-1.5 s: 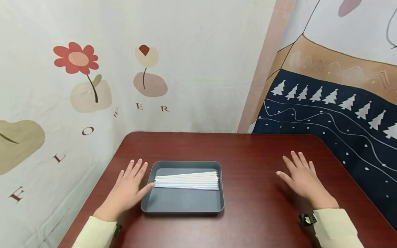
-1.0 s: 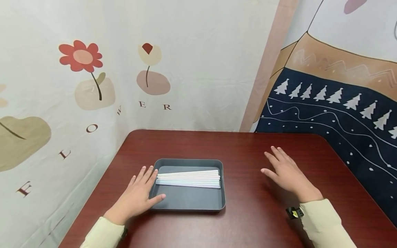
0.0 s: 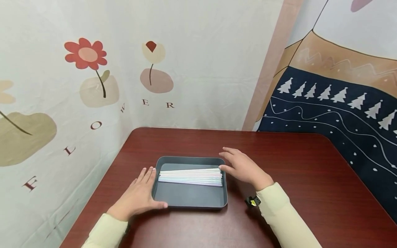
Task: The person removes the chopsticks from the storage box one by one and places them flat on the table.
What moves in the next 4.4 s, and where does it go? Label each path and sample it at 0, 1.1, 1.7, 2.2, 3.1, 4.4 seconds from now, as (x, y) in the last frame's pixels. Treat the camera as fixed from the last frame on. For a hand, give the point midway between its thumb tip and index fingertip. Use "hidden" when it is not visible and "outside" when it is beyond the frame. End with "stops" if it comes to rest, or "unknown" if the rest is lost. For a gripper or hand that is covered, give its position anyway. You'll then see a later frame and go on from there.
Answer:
right hand: (214, 161) (188, 166) (185, 172) (185, 172) (185, 178) (186, 177)

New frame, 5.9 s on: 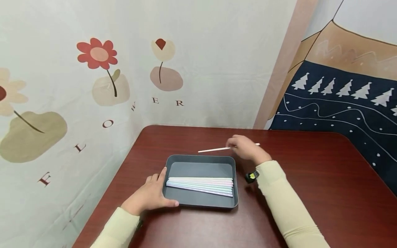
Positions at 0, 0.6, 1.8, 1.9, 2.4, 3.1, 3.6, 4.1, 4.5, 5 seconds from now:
cream chopstick: (229, 148) (268, 145) stops
right hand: (224, 149) (262, 146) (263, 144) (262, 144) (242, 141) (198, 162) (192, 177) stops

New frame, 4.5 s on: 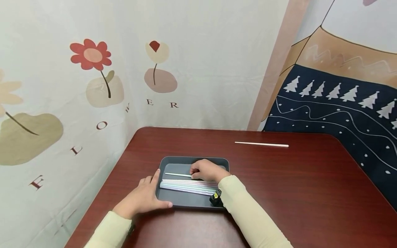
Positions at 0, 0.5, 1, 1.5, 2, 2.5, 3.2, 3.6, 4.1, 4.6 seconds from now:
pale green chopstick: (194, 176) (194, 176) (194, 171) (202, 161) (238, 152) (260, 150) stops
right hand: (186, 178) (186, 177) (185, 173) (196, 162) (231, 153) (251, 150) (255, 152) stops

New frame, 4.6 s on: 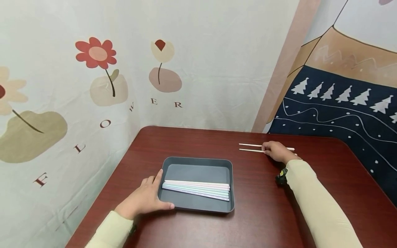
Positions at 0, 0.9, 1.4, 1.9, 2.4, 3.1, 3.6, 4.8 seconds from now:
cream chopstick: hidden hidden hidden hidden (197, 182) (197, 182) (197, 179) (197, 169)
right hand: (260, 153) (243, 148) (208, 155) (187, 172) (189, 177) (189, 182) (189, 179) (189, 171)

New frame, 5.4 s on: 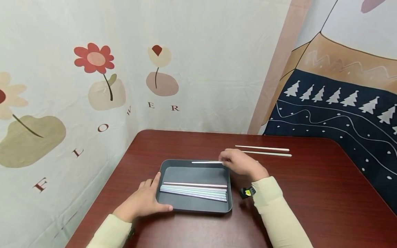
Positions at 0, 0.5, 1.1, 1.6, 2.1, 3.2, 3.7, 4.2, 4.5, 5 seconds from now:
cream chopstick: (223, 162) (250, 162) (267, 162) (267, 160) stops
right hand: (216, 163) (242, 164) (259, 163) (259, 161) (259, 160) (258, 160) (239, 153) (204, 164) (191, 173) (187, 183)

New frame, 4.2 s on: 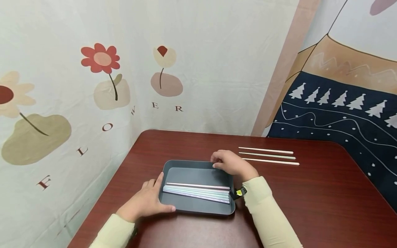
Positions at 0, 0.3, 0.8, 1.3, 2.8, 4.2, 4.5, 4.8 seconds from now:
pink chopstick: (198, 186) (198, 186) (198, 186) (198, 185) (198, 178) (262, 165) (270, 169) (271, 171)
right hand: (207, 165) (194, 174) (191, 184) (191, 186) (191, 180) (255, 166) (263, 170) (264, 171)

